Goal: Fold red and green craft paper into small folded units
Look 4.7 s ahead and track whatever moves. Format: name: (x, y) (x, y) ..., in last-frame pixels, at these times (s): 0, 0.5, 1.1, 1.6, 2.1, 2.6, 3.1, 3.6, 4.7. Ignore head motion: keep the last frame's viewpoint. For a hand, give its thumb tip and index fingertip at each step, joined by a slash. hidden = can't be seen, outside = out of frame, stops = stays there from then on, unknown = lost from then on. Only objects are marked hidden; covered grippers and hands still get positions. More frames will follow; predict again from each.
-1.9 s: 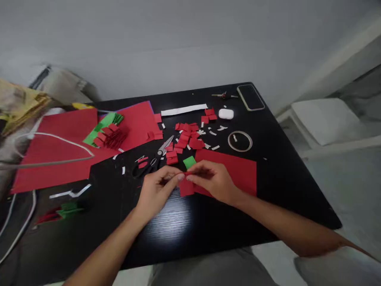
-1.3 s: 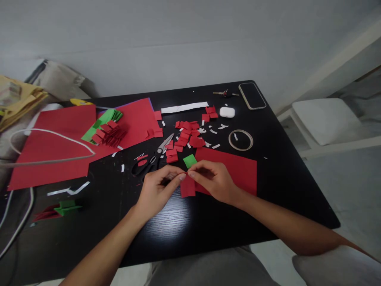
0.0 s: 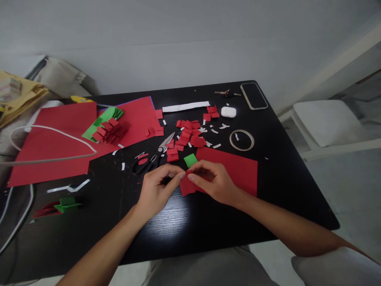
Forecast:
left hand: (184, 174)/(185, 176) (184, 175)/(186, 177) (186, 176)/(186, 178) (182, 176)/(183, 179) (184, 177)/(186, 180) (175, 177)/(175, 180) (183, 178)/(182, 183) (175, 170)/(174, 174) (177, 168)/(176, 171)

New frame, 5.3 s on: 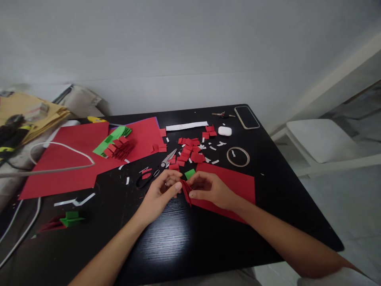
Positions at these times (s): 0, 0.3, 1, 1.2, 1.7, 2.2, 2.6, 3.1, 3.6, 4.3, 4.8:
left hand: (183, 182)/(182, 176) (182, 182)/(181, 181) (183, 183)/(182, 186) (182, 186)/(184, 187) (181, 186)/(183, 189) (181, 183)/(182, 186) (182, 184)/(187, 179) (185, 187)/(182, 174) (187, 199)/(185, 179) (184, 201)/(184, 181) (182, 190)/(184, 176)
right hand: (189, 198)/(189, 186) (187, 204)/(187, 190) (192, 189)/(190, 189) (192, 189)/(190, 190) (191, 188)/(190, 189) (190, 190)/(187, 186) (188, 193)/(191, 189) (189, 190)/(189, 178) (191, 183)/(191, 187) (199, 197)/(192, 184) (188, 198)/(193, 185)

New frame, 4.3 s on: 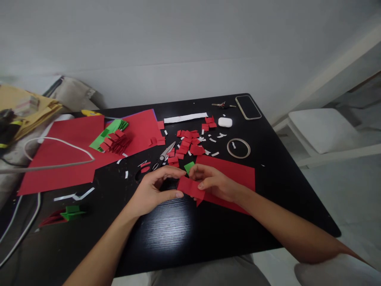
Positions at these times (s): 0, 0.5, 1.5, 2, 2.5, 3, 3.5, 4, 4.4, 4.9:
folded red paper strip: (191, 188) (189, 185) (186, 184) (186, 182) (186, 176) (186, 181) (186, 185) (186, 189) (182, 187) (185, 192)
left hand: (183, 194)/(183, 174) (181, 183)/(183, 169) (181, 180)/(183, 175) (180, 182)/(185, 180) (179, 182)/(184, 182) (184, 182)/(181, 186) (183, 184)/(183, 181) stops
right hand: (198, 189)/(191, 177) (187, 190)/(193, 178) (189, 182)/(189, 175) (189, 180)/(190, 177) (189, 183)/(191, 172) (188, 183)/(190, 177) (190, 185)/(189, 179) (191, 181)/(186, 179) stops

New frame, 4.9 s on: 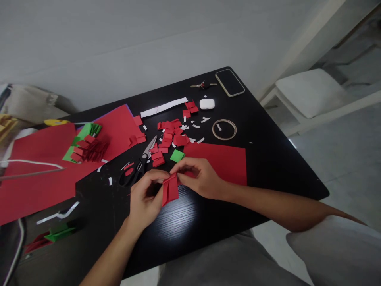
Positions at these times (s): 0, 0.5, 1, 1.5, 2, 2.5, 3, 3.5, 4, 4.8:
folded red paper strip: (170, 188) (168, 176) (170, 175) stops
left hand: (169, 183)/(169, 179) (176, 181)/(170, 175) (170, 176)/(167, 190) (171, 177)/(167, 191) (172, 180)/(168, 187) (166, 172)/(168, 185) (168, 176)/(169, 182) (169, 177)/(170, 183) (168, 180)/(168, 179) (173, 181)/(170, 178)
right hand: (175, 177)/(170, 175) (171, 176)/(173, 173) (170, 177)/(174, 173) (170, 180)/(175, 174) (169, 179)/(175, 174) (170, 175)/(176, 170) (171, 176)/(177, 171) (171, 181)/(174, 171) stops

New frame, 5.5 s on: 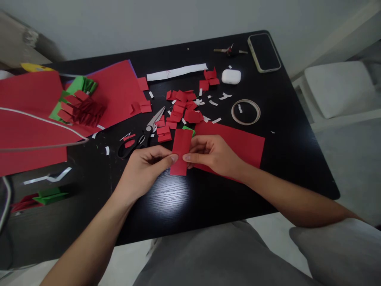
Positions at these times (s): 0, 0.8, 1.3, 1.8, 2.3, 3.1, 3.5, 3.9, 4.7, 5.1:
folded red paper strip: (180, 153) (179, 150) (179, 149) (181, 152) (182, 157) (182, 160) stops

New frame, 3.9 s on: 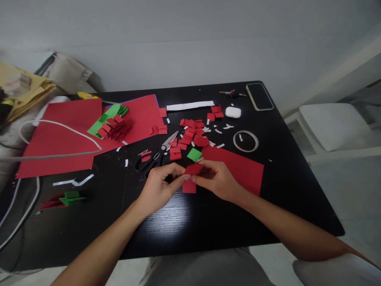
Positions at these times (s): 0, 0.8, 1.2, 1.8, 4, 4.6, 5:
folded red paper strip: (191, 177) (187, 176) (189, 177) (189, 179) (173, 157) stops
left hand: (189, 177)/(187, 179) (186, 174)/(183, 179) (188, 176)/(185, 180) (186, 178)/(184, 180) (175, 159)/(172, 160) stops

